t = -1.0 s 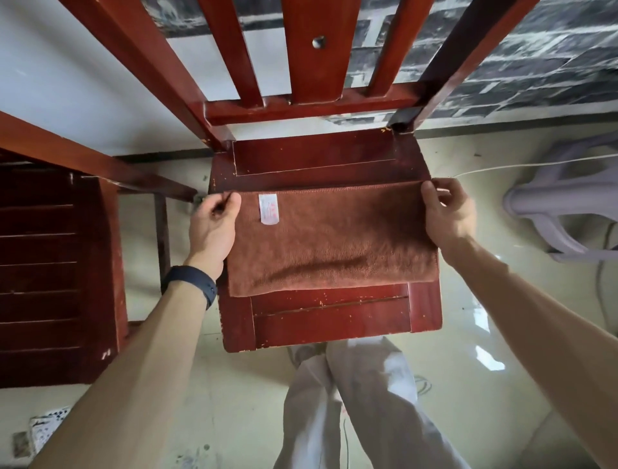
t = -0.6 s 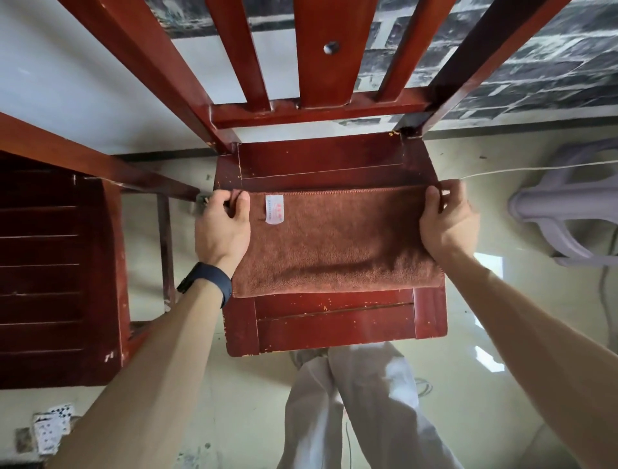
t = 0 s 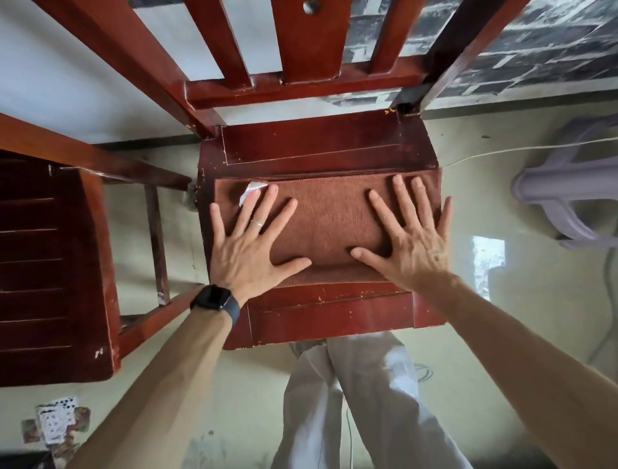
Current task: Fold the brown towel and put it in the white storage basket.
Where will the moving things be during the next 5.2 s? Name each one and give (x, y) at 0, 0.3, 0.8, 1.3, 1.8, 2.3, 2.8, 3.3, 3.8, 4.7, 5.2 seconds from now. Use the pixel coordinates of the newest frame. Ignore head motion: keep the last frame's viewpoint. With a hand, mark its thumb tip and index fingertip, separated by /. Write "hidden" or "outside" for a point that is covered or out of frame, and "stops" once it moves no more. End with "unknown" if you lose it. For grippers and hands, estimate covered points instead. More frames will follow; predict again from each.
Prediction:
brown towel: (328, 228) (328, 227) (338, 223) (347, 227) (350, 316) (352, 266) (351, 253) (350, 248) (350, 247) (347, 246) (450, 268)
left hand: (305, 259)/(287, 201) (297, 226)/(284, 186) (340, 191)/(382, 163) (302, 313)/(289, 319) (291, 402)/(295, 393) (313, 231)/(302, 237) (307, 198)/(300, 222) (314, 187)/(296, 200) (339, 235)/(334, 189) (303, 226)/(286, 217) (378, 255)/(361, 236)
right hand: (356, 250)/(375, 194) (358, 219)/(375, 177) (364, 316)/(402, 279) (376, 319)/(383, 324) (407, 405)/(413, 392) (414, 252)/(412, 263) (412, 225)/(411, 241) (411, 217)/(413, 238) (367, 245)/(388, 209) (385, 248)/(391, 249) (526, 279)/(531, 258)

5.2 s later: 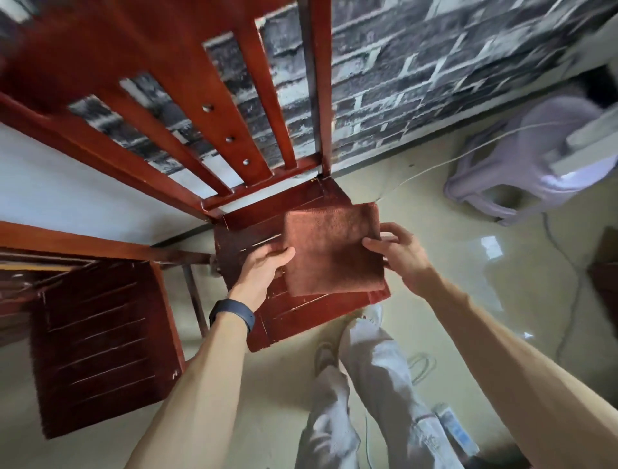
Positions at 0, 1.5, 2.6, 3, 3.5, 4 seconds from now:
brown towel: (333, 249) hidden outside outside outside outside

